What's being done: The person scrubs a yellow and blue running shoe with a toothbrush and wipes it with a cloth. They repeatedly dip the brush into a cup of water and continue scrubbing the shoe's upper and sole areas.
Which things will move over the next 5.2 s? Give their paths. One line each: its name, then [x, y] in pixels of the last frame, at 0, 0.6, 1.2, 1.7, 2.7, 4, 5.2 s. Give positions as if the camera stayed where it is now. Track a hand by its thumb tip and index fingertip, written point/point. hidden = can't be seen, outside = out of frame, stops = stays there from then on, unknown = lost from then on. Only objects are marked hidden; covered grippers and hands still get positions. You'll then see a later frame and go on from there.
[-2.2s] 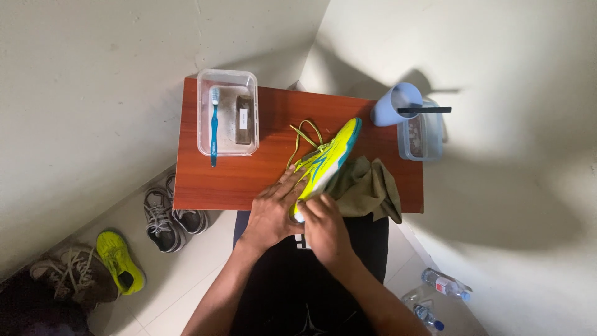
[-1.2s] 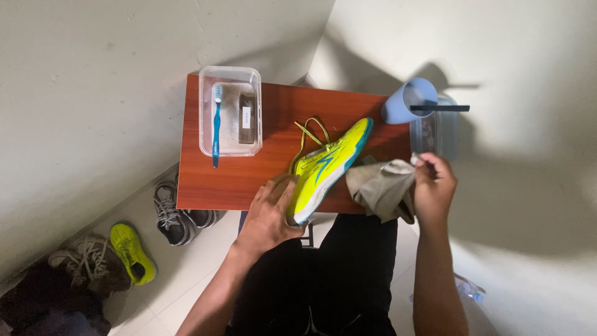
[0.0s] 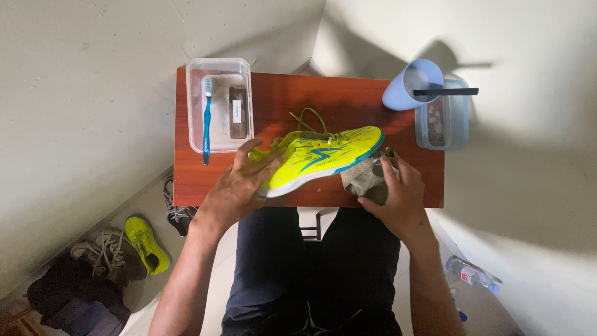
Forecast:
yellow and blue running shoe: [315, 159] [317, 163] [315, 169] [316, 167] [308, 169] stops
olive green cloth: [368, 177] [391, 177] [395, 179] [394, 179] [414, 180] [414, 180] [443, 188]
black toothbrush: [446, 91] [446, 91] [446, 91] [446, 91] [445, 105] [468, 145] [473, 136]
left hand: [258, 196]/[286, 162] [256, 195]/[285, 166] [260, 206]/[280, 169] [302, 202]/[300, 167] [409, 132]/[412, 103] [415, 146]/[423, 112] [423, 184]/[432, 168]
right hand: [360, 196]/[383, 155] [409, 192]/[404, 173] [414, 198]/[414, 171] [394, 199]/[408, 166] [453, 127]/[463, 122] [480, 165]/[475, 157] [476, 160]/[466, 155]

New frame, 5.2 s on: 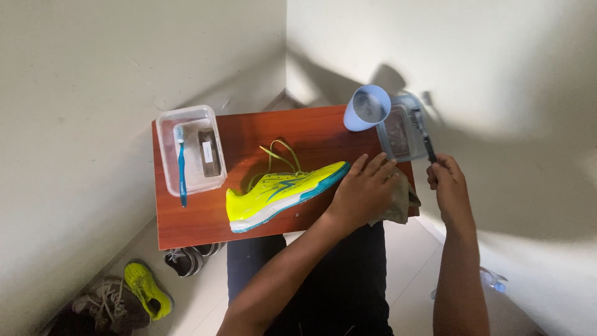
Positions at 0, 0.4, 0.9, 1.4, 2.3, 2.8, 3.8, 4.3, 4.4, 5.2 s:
olive green cloth: [396, 198] [341, 215] stops
black toothbrush: [427, 144] [431, 158] [378, 192] [370, 189] [363, 188] [375, 184] [375, 184] [372, 185] [390, 180] [389, 179]
left hand: [390, 194]/[396, 178] [329, 196]/[331, 174] [313, 219]/[317, 191] [324, 216]/[321, 184] stops
right hand: [435, 166]/[427, 162] [433, 171]/[419, 173] [398, 193]/[385, 183] [363, 187]/[370, 183] [342, 190]/[374, 191] [351, 188]/[378, 187] [344, 187]/[370, 191] [344, 189]/[367, 192] [361, 179]/[384, 185] [362, 173]/[386, 183]

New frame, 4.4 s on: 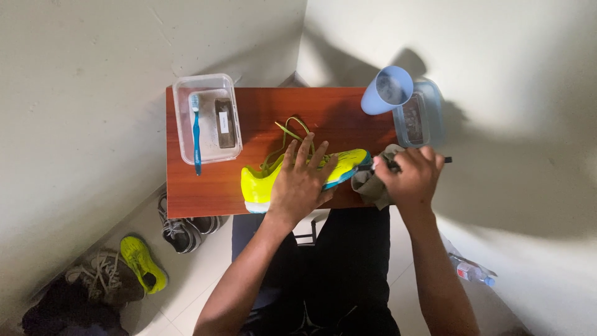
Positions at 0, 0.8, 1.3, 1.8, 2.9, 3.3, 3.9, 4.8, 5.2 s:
black toothbrush: [403, 164] [402, 163] [393, 167] [401, 161] [403, 161] [402, 162] [389, 172] [383, 169] [393, 167]
right hand: [375, 161]/[396, 169] [377, 156]/[398, 167] [365, 163]/[385, 171] [373, 156]/[394, 165] [380, 153]/[398, 169] [382, 151]/[397, 168] [369, 165]/[377, 165] [359, 166]/[375, 178] [371, 160]/[383, 174]

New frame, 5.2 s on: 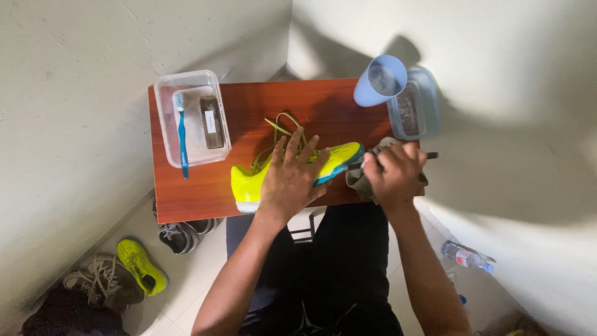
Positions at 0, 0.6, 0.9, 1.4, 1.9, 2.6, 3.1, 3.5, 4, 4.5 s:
black toothbrush: [390, 161] [381, 167] [372, 177] [372, 174] [389, 164] [389, 163] [393, 164] [392, 164] [386, 162] [393, 159]
right hand: [367, 154]/[380, 169] [356, 162]/[374, 176] [355, 175]/[357, 162] [354, 175]/[354, 161] [372, 154]/[379, 163] [368, 155]/[379, 171] [374, 152]/[381, 172] [376, 151]/[382, 170] [369, 149]/[379, 172] [377, 146]/[383, 167]

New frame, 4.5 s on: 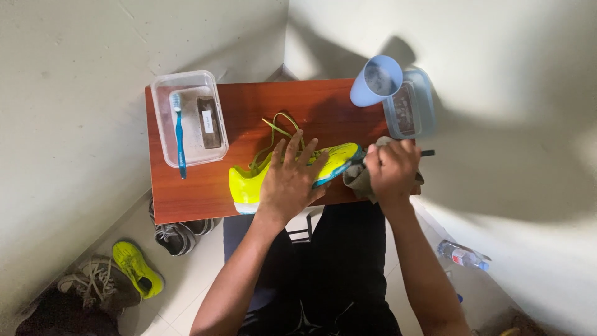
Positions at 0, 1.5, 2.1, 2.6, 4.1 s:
black toothbrush: [389, 158] [372, 165] [397, 156] [379, 160] [378, 158]
left hand: [329, 186]/[326, 158] [327, 185]/[324, 154] [332, 185]/[325, 155] [331, 189]/[327, 160] [326, 176]/[322, 145]
right hand: [374, 145]/[379, 166] [354, 157]/[363, 174] [374, 142]/[379, 163] [347, 154]/[360, 168] [368, 145]/[370, 163]

